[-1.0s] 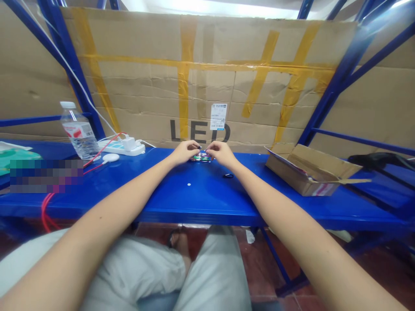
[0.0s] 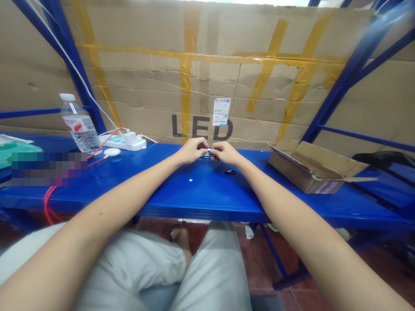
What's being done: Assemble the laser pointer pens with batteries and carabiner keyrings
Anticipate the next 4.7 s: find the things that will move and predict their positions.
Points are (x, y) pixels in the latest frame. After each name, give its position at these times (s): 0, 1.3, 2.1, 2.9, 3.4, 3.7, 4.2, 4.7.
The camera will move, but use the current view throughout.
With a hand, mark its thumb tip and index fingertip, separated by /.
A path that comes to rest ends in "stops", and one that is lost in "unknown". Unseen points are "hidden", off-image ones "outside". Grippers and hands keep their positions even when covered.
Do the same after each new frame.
carabiner keyring with end cap: (230, 172) (230, 172) (230, 172) (230, 172) (230, 172) (229, 171) (213, 166) (209, 163)
right hand: (210, 151)/(213, 156) (211, 153)/(215, 157) (213, 153)/(215, 155) (213, 152)/(216, 154) (218, 158)/(224, 158) (229, 175)/(228, 171) (211, 168)/(215, 165) (211, 164)/(213, 164)

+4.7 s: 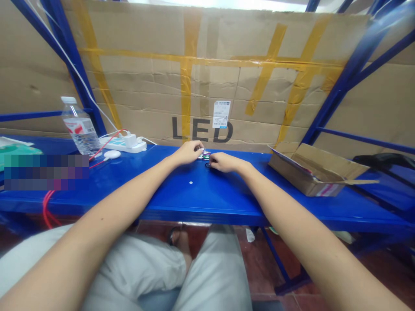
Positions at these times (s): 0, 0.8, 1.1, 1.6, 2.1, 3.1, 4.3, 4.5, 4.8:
carabiner keyring with end cap: (209, 165) (212, 158) (214, 159) (214, 159) stops
left hand: (202, 151)/(204, 151) (208, 153)/(204, 157) (209, 154)/(205, 157) (206, 153)/(207, 153) (203, 155)/(207, 152) (196, 126)/(210, 137) (187, 124)/(204, 132) (183, 123)/(204, 132) (193, 127)/(206, 133)
right hand: (212, 166)/(213, 166) (207, 152)/(215, 152) (206, 151)/(214, 152) (211, 154)/(214, 153) (215, 151)/(216, 152) (206, 154)/(211, 155) (208, 154)/(209, 155) stops

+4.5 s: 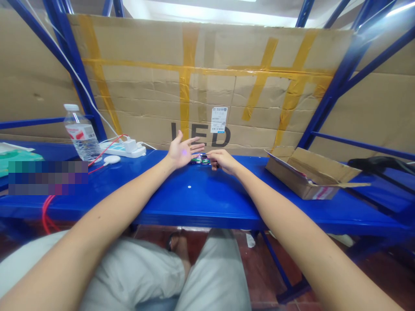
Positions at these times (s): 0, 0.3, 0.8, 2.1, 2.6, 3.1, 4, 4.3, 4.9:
dark metallic laser pointer pen: (206, 155) (206, 155) (206, 155) (207, 155) (206, 156) (203, 158) (198, 152) (198, 153) (196, 155)
carabiner keyring with end cap: (215, 164) (215, 164) (216, 164) (216, 164) (215, 164) (211, 163) (207, 153) stops
left hand: (182, 129)/(202, 137) (191, 132)/(204, 138) (183, 130)/(202, 138) (182, 129)/(202, 138) (203, 147)/(203, 147) (200, 162)/(201, 159) (193, 152)/(193, 150) (191, 154)/(194, 153) (187, 144)/(190, 150)
right hand: (206, 158)/(206, 158) (207, 158)/(206, 157) (207, 157)/(206, 158) (208, 157)/(209, 158) (207, 158)/(207, 159) (209, 167)/(206, 160) (206, 152)/(205, 152) (207, 154)/(205, 154) (213, 154)/(207, 153)

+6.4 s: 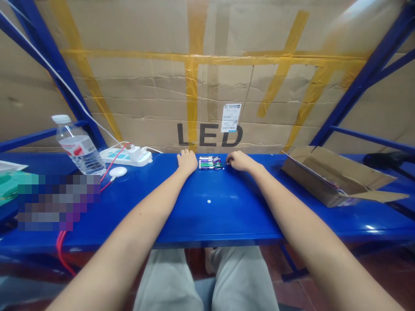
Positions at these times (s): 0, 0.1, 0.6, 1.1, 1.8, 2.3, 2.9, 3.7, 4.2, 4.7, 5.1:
purple laser pointer pen: (206, 168) (206, 168) (214, 168) (212, 169) (211, 171) (212, 171) (214, 171) (208, 173) (211, 174) (206, 174) (202, 173)
left hand: (192, 158)/(192, 154) (192, 159)/(191, 155) (207, 163)/(209, 165) (209, 171)/(209, 170) (213, 174)/(213, 173) (216, 173)/(215, 170) (214, 171)/(214, 171) (209, 175)/(211, 176) (209, 175)/(212, 179) (204, 174)/(206, 178) (198, 173)/(201, 176)
right hand: (232, 163)/(226, 164) (231, 163)/(225, 165) (225, 165)/(222, 167) (223, 171)/(219, 172) (222, 176)/(222, 176) (216, 176)/(220, 175) (218, 174)/(221, 176) (223, 175)/(226, 177) stops

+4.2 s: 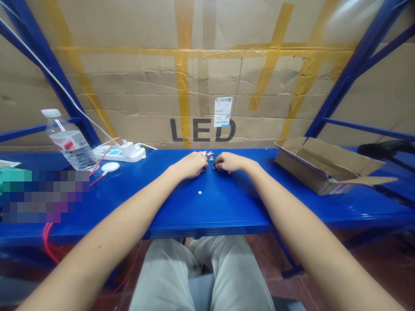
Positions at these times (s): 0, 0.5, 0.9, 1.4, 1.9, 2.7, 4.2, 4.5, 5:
purple laser pointer pen: (203, 168) (199, 168) (194, 166) (182, 173) (181, 178) stops
left hand: (202, 168)/(205, 173) (197, 168)/(200, 172) (191, 167)/(194, 170) (187, 170)/(186, 168) (187, 167)/(185, 166) (203, 155)/(204, 154) (207, 158)/(209, 159) (205, 159)/(206, 157) (188, 155)/(189, 154)
right hand: (216, 169)/(219, 170) (215, 169)/(218, 170) (215, 169)/(217, 170) (215, 169)/(218, 171) (214, 167)/(218, 170) (209, 159)/(205, 158) (210, 159)/(204, 155) (213, 154)/(208, 152) (217, 170)/(218, 169)

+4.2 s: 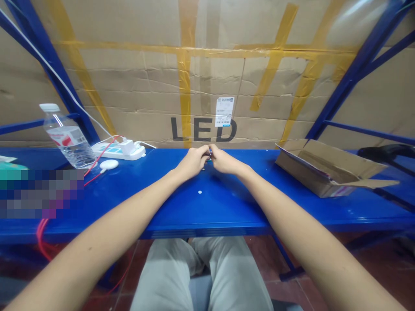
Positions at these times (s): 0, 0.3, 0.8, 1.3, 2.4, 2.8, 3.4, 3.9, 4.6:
purple laser pointer pen: (182, 176) (182, 176) (182, 176) (182, 176) (185, 174) (192, 175) stops
left hand: (207, 157)/(210, 159) (206, 158)/(207, 156) (189, 154)/(189, 153) (183, 164)/(185, 165) (187, 175)/(191, 169) (194, 175)/(197, 169) (193, 165)/(196, 166) (194, 166)/(198, 167) (189, 155)/(195, 156)
right hand: (210, 158)/(205, 154) (214, 153)/(209, 151) (218, 170)/(218, 169) (222, 172)/(219, 170) (220, 173)/(218, 169) (219, 173)/(219, 169) (219, 173)/(218, 169) (221, 174)/(217, 169) (229, 168)/(219, 166)

